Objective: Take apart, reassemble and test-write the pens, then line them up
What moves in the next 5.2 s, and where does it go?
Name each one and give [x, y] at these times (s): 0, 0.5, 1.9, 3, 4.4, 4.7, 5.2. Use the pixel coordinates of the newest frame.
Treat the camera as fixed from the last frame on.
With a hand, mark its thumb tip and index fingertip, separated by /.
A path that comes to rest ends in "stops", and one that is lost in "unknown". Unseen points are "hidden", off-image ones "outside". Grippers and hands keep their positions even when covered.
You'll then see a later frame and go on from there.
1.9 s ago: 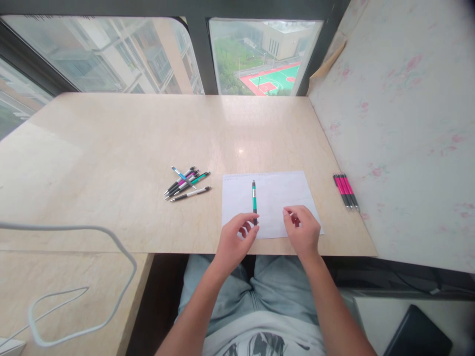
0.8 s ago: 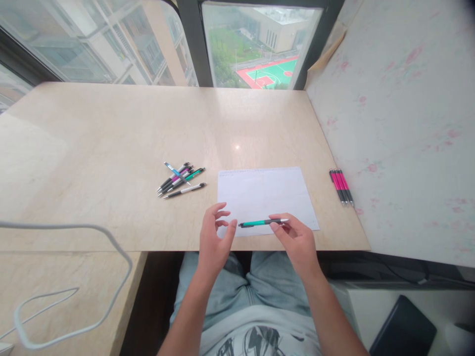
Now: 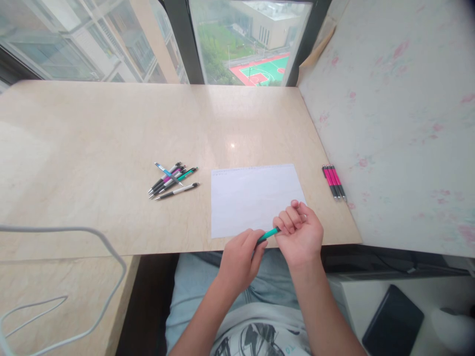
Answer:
green pen barrel: [270, 233] [273, 236] [268, 242] [228, 223] [228, 230] [225, 228] [226, 226]
left hand: [264, 245]/[267, 241] [265, 237]/[270, 249] [265, 236]/[276, 257] [235, 226]/[238, 222] [241, 232]/[238, 227] [236, 228]/[235, 226] [235, 228]/[232, 224]
right hand: [300, 203]/[297, 208] [305, 200]/[299, 214] [287, 204]/[278, 216] [263, 223]/[264, 239] [265, 223]/[266, 243] [261, 229]/[258, 228] [263, 227]/[259, 226]

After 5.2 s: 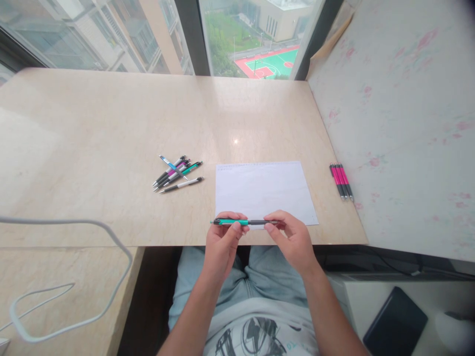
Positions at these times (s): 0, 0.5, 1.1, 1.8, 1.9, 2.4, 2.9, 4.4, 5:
green pen barrel: [231, 222] [232, 222] [232, 220] [229, 220] [229, 219] [229, 218] [228, 217] [228, 192] [233, 190]
black pen grip with tip: [258, 222] [259, 223] [260, 221] [259, 220] [261, 220] [269, 219] [274, 216] [283, 176] [278, 176]
thin ink refill: hidden hidden hidden hidden hidden [251, 218] [253, 217] [253, 196] [257, 193]
left hand: [240, 224]/[237, 219] [243, 226]/[238, 220] [241, 223]/[238, 219] [240, 222]/[236, 217] [239, 220]/[234, 216] [236, 218]/[235, 215] [236, 220]/[235, 215] [236, 194]/[234, 190] [241, 193]/[240, 189]
right hand: [268, 224]/[264, 222] [269, 221]/[267, 232] [270, 218]/[271, 235] [269, 222]/[266, 219] [270, 223]/[268, 219] [278, 224]/[277, 219] [284, 221]/[281, 215] [286, 182]/[287, 184] [281, 183]/[284, 182]

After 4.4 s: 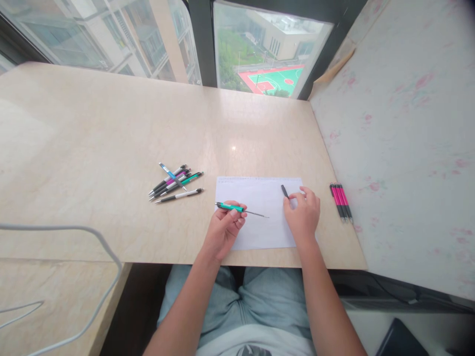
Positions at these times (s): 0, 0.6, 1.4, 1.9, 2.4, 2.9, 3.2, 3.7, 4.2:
black pen grip with tip: [285, 192] [281, 193] [274, 194] [283, 188] [281, 192] [279, 192] [284, 191] [282, 191] [279, 193]
right hand: [288, 199]/[289, 200] [283, 200]/[286, 199] [278, 206]/[275, 205] [286, 196]/[285, 195] [283, 198]/[283, 195] [282, 199]/[282, 197] [287, 198]/[286, 195] [285, 198]/[285, 194] [280, 196]/[280, 192]

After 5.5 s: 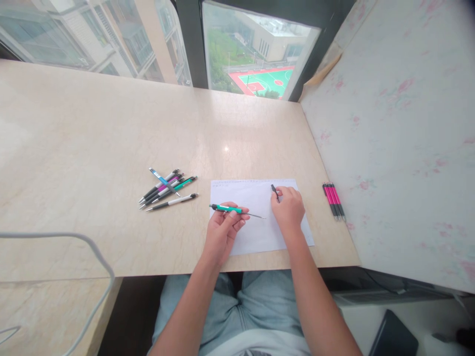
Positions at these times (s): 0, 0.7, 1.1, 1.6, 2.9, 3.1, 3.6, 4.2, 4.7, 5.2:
thin ink refill: [254, 216] [255, 216] [255, 216] [255, 217] [254, 215] [255, 216] [255, 216] [261, 226] [268, 192] [264, 191]
small metal spring: hidden [264, 218] [262, 216] [262, 219] hidden hidden hidden [270, 192] stops
right hand: [276, 194]/[275, 192] [278, 193]/[278, 188] [280, 198]/[273, 196] [265, 221]/[259, 222] [272, 193]/[270, 192] [272, 193]/[271, 192] [274, 193]/[273, 192] [277, 234]/[270, 235] [273, 203]/[269, 198] [268, 207]/[266, 202]

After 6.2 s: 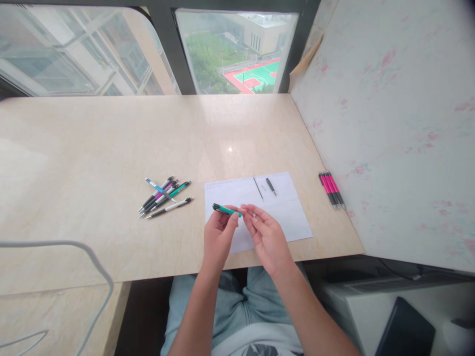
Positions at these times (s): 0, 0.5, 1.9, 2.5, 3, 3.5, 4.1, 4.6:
green pen barrel: [228, 211] [223, 212] [224, 211] [228, 216] [240, 216] [238, 218] stops
left hand: [239, 214]/[237, 210] [231, 215]/[232, 211] [228, 215]/[232, 211] [238, 219]/[238, 213] [248, 226]/[238, 206] [248, 229]/[231, 206] [241, 225]/[231, 210] [237, 221]/[225, 208]
right hand: [251, 216]/[250, 207] [261, 213]/[255, 213] [256, 191]/[251, 188] [254, 210]/[244, 207] [254, 222]/[248, 213] [250, 234]/[247, 224] [248, 236]/[244, 228] [248, 236]/[247, 225]

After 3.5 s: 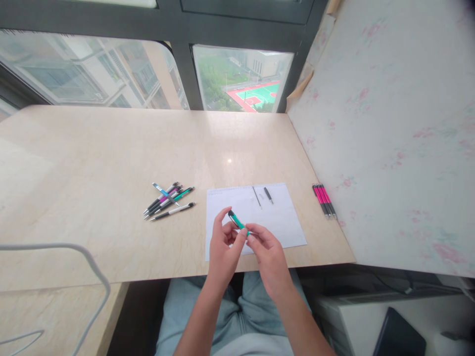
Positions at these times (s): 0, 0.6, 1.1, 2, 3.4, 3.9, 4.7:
green pen barrel: [238, 222] [238, 225] [235, 223] [239, 224] [245, 199] stops
left hand: [248, 230]/[232, 210] [242, 226]/[232, 214] [238, 223]/[227, 213] [230, 222]/[227, 218] [240, 244]/[245, 242] [240, 244]/[243, 241] [233, 244]/[238, 236]
right hand: [250, 235]/[247, 227] [247, 237]/[243, 230] [248, 238]/[246, 229] [251, 235]/[247, 230] [275, 231]/[271, 232] [275, 231]/[271, 230] [268, 221]/[266, 215]

